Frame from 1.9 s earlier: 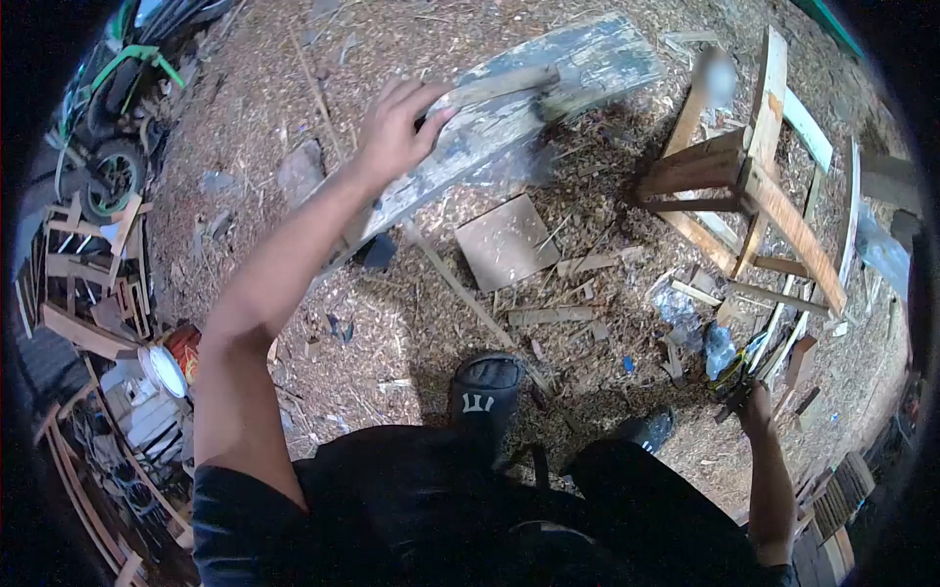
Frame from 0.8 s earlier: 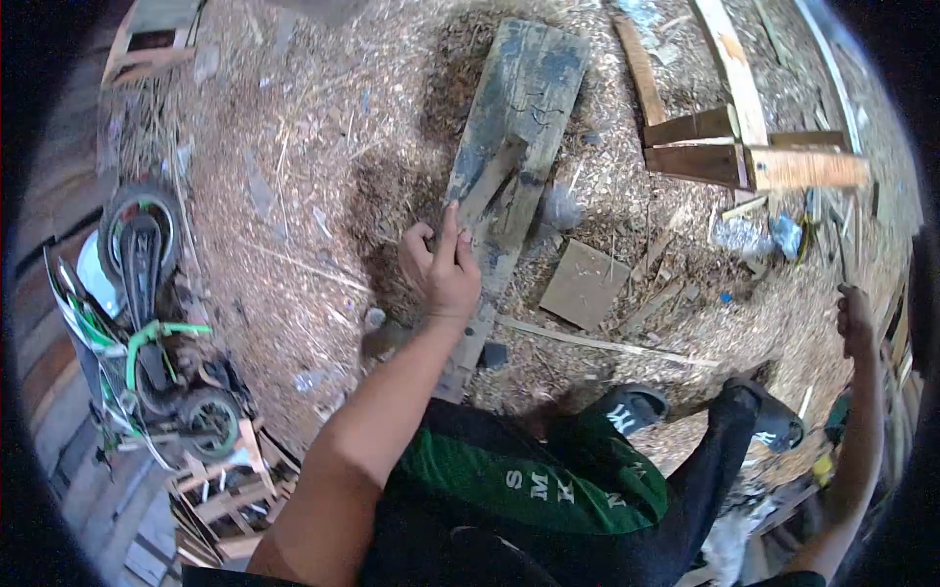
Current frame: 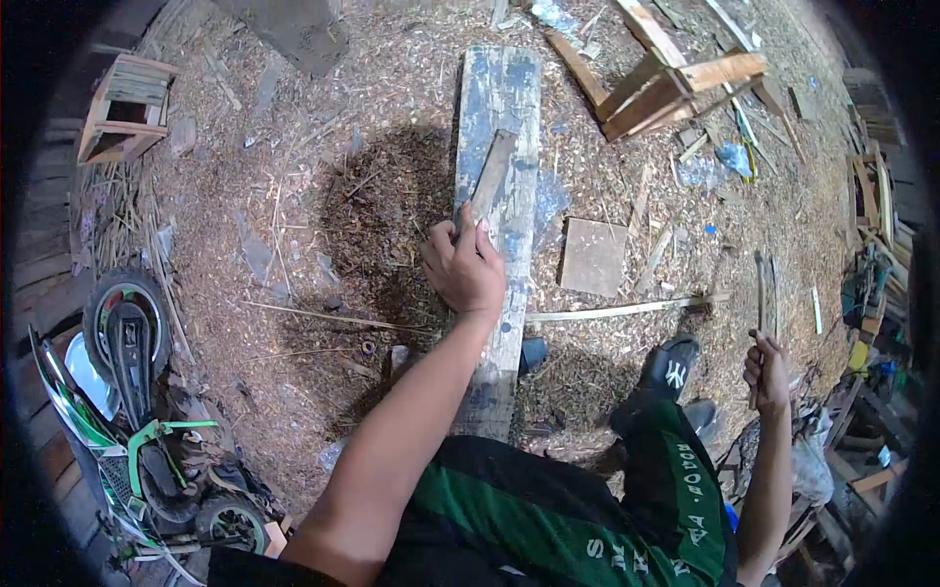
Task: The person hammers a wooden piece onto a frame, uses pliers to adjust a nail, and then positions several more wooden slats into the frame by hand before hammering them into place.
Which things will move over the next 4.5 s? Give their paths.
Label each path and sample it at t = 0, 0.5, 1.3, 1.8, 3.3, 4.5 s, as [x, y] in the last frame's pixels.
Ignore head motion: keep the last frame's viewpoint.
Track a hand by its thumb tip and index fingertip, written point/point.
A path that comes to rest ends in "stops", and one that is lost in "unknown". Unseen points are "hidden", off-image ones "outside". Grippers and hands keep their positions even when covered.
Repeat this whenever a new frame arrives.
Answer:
short weathered wooden slat: [488, 181] [485, 181] [448, 136] [438, 178] [490, 160] [504, 173]
wooden-handled hammer: [761, 305] [763, 324] [788, 284] [755, 283] [600, 157] [597, 188]
left hand: [479, 231]/[470, 205] [458, 205]/[461, 183] [375, 146]/[412, 102] [370, 176]/[403, 147] [431, 172]/[473, 149] [470, 193]/[488, 166]
right hand: [759, 334]/[753, 334] [755, 365]/[752, 358] [799, 320]/[794, 325] [781, 322]/[778, 329] [660, 200]/[632, 169] [621, 255]/[620, 210]

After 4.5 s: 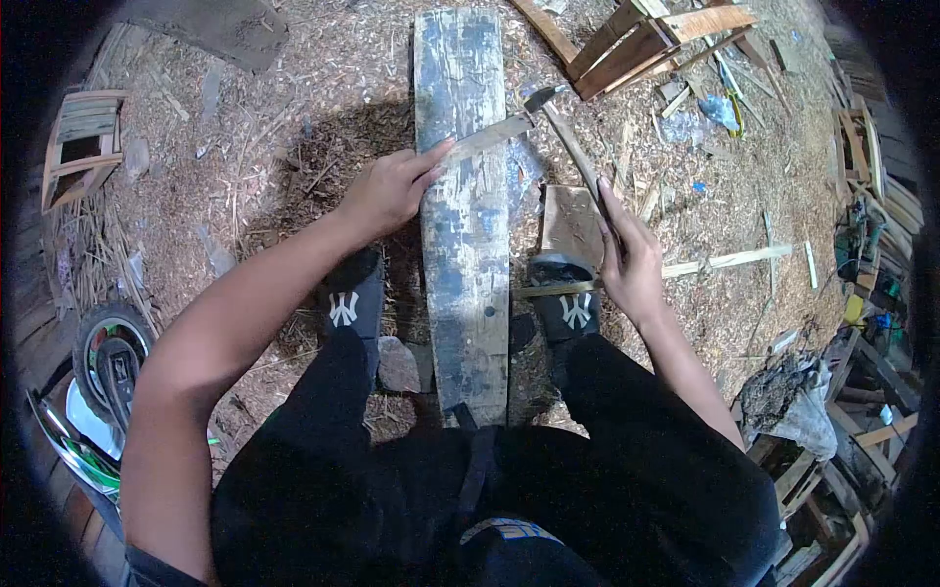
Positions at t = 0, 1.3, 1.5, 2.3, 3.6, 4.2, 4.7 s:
wooden-handled hammer: [576, 154] [570, 153] [571, 135] [567, 150] [581, 147] [565, 157] [569, 152]

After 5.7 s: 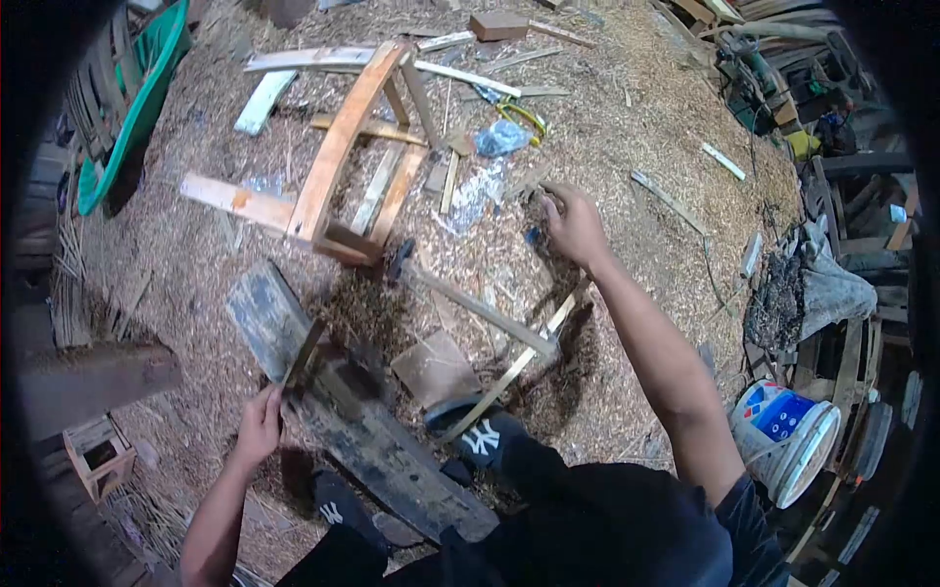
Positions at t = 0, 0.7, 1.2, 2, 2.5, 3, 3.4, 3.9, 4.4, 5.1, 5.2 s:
short weathered wooden slat: [301, 361] [288, 362] [280, 366] [279, 421] [273, 434] [267, 419] [272, 416] [276, 424] [278, 422] stops
green and yellow pliers: [514, 112] [496, 100] [550, 113] [310, 410] [289, 429] [304, 415] [329, 395] [332, 402] [327, 415] [323, 421] [322, 422]
left hand: [277, 394]/[284, 398] [267, 392]/[282, 403] [262, 393]/[276, 395] [260, 435]/[290, 438] [256, 449]/[284, 451] [254, 442]/[280, 444] [257, 437]/[284, 436] [260, 442]/[290, 441] [256, 444]/[289, 443] [266, 445]/[295, 449] [265, 444]/[295, 448]
right hand: [546, 200]/[546, 184] [509, 127]/[507, 114] [535, 118]/[548, 133] [355, 449]/[306, 407] [334, 469]/[287, 425] [304, 400]/[294, 412] [326, 411]/[318, 364] [331, 422]/[333, 385] [328, 425]/[323, 428] [319, 431]/[304, 419] [317, 433]/[305, 419]

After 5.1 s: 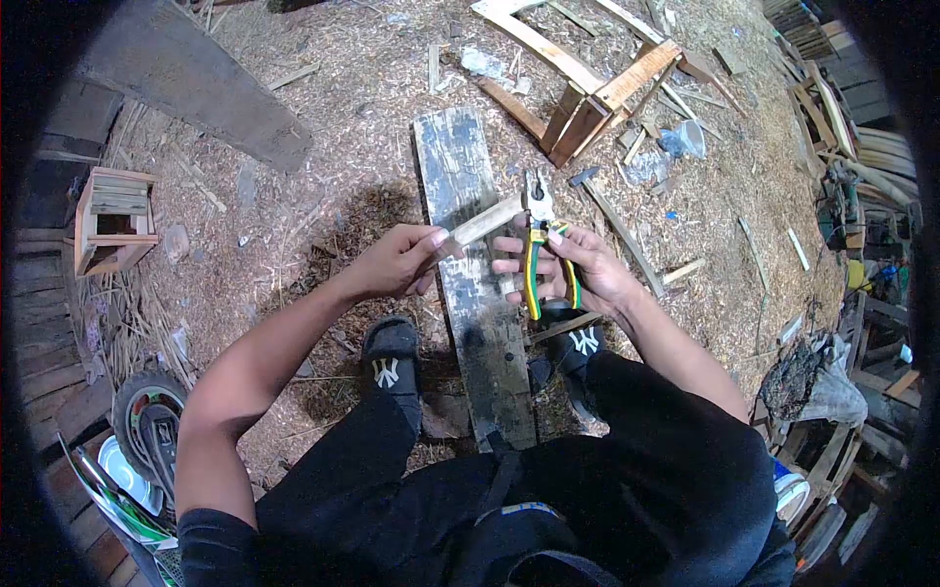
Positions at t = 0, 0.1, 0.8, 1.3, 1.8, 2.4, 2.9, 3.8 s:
short weathered wooden slat: [474, 227] [474, 228] [463, 229] [447, 222] [442, 213] [414, 91] [493, 23] [473, 8]
green and yellow pliers: [542, 233] [541, 234] [549, 228] [555, 239] [566, 229] [548, 229] stops
wooden chair frame: [585, 84] [585, 84] [585, 84] [585, 84] [585, 84] [585, 84] [577, 69] [552, 59]
left hand: [443, 236]/[458, 261] [443, 235]/[457, 260] [442, 244]/[431, 257] [422, 239]/[414, 262] [417, 237]/[419, 252] [418, 116]/[423, 133] [526, 31]/[519, 45] [507, 40]/[490, 36]
right hand: [552, 233]/[520, 225] [553, 233]/[519, 226] [537, 243]/[543, 238] [554, 245]/[555, 237] [574, 238]/[572, 225] [685, 64]/[678, 52] [629, 33]/[640, 30] [607, 92]/[615, 99]

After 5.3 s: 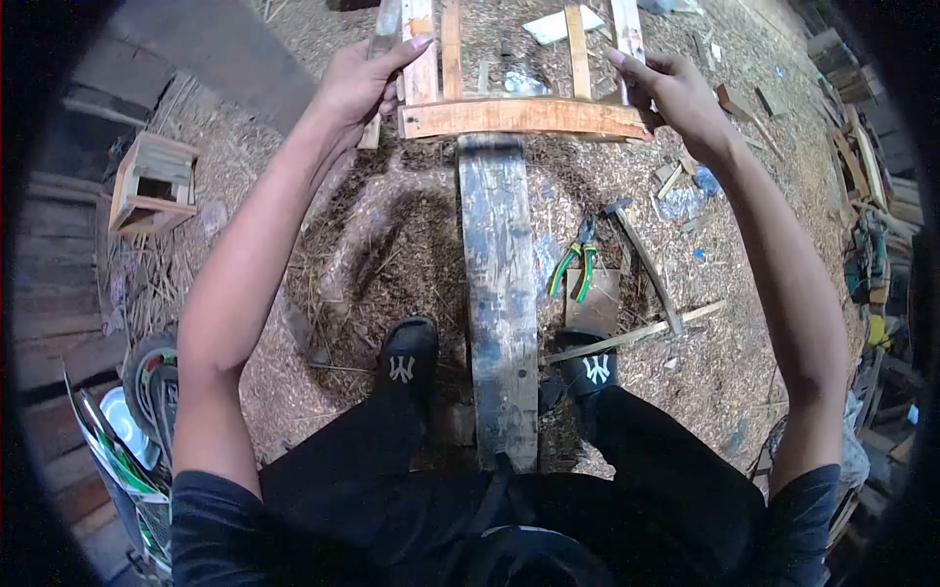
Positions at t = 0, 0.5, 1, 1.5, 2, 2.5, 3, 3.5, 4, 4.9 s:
short weathered wooden slat: [382, 51] [372, 92] [365, 85] [359, 93] [367, 93] [380, 80] [560, 74] [542, 74] [526, 67] [532, 73]
wooden-handled hammer: [648, 264] [648, 264] [648, 264] [648, 264] [648, 264] [648, 264] [648, 264] [648, 264] [626, 245] [688, 272]
green and yellow pliers: [577, 254] [577, 254] [577, 254] [577, 254] [577, 254] [577, 254] [577, 254] [577, 254] [577, 254] [651, 284]
wooden chair frame: [517, 81] [500, 124] [490, 123] [486, 112] [500, 104] [504, 123] [645, 136] [624, 146] [614, 134] [618, 139]
left hand: [428, 43]/[415, 64] [408, 95]/[408, 107] [403, 100]/[405, 103] [379, 95]/[389, 107] [373, 74]/[380, 83] [403, 91]/[409, 89] [591, 82]/[579, 78] [566, 94]/[553, 94] [551, 80]/[541, 82] [560, 83]/[549, 83]
right hand: [606, 57]/[633, 94] [578, 82]/[601, 121] [580, 92]/[590, 126] [573, 77]/[576, 103] [587, 74]/[596, 109] [605, 103]/[599, 123] [736, 154]/[723, 154] [740, 185]/[718, 187] [620, 260]/[635, 256] [666, 290]/[675, 289]

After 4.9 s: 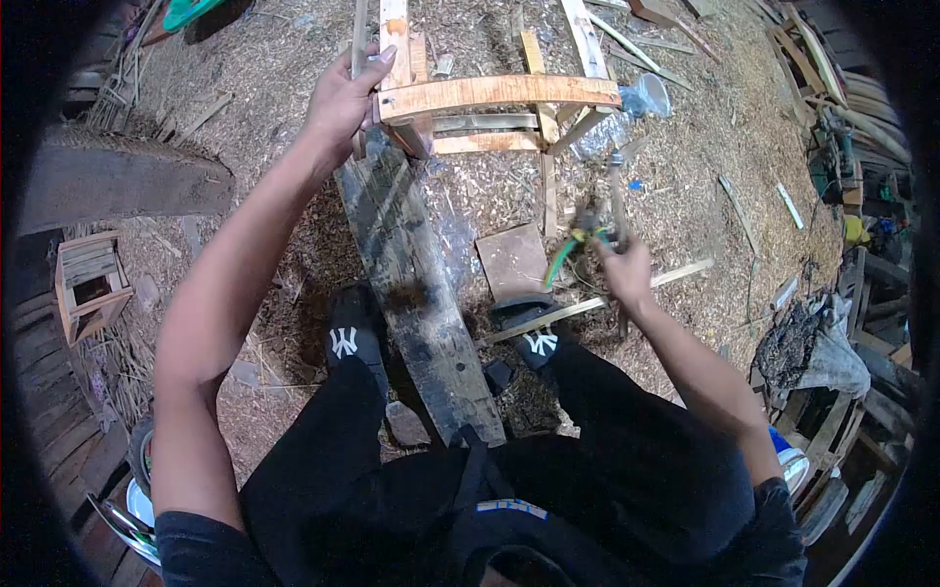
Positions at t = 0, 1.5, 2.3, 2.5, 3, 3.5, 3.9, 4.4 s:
short weathered wooden slat: [358, 51] [363, 40] [363, 40] [369, 41] [378, 45] [378, 42] [403, 40] [382, 43]
wooden-handled hammer: [618, 220] [694, 140] stops
green and yellow pliers: [580, 238] [638, 242] stops
wooden chair frame: [492, 88] [491, 80] [497, 82] [502, 85] [504, 89] [514, 90] [532, 103] [522, 105]
long thin wooden strip: [599, 302] [690, 248] [717, 224] stops
square brown board: [514, 263] [514, 263] [512, 263] [512, 266] [515, 266] [537, 259] [645, 239] [657, 261]
small light wooden slat: [549, 195] [549, 195] [549, 195] [549, 195] [550, 197] [570, 195] [681, 199] [693, 202]
left hand: [391, 50]/[387, 52] [393, 47]/[386, 47] [395, 53]/[387, 56] [403, 56]/[398, 53] [407, 62]/[403, 59] [411, 66]/[405, 64] [439, 58]/[425, 56] [411, 67]/[405, 62]
right hand: [598, 242]/[611, 236] [677, 257]/[677, 242] [511, 260]/[559, 202] [519, 259]/[555, 225] [527, 241]/[554, 213] [568, 209]/[571, 206] [684, 219]/[679, 217] [621, 132]/[633, 100]

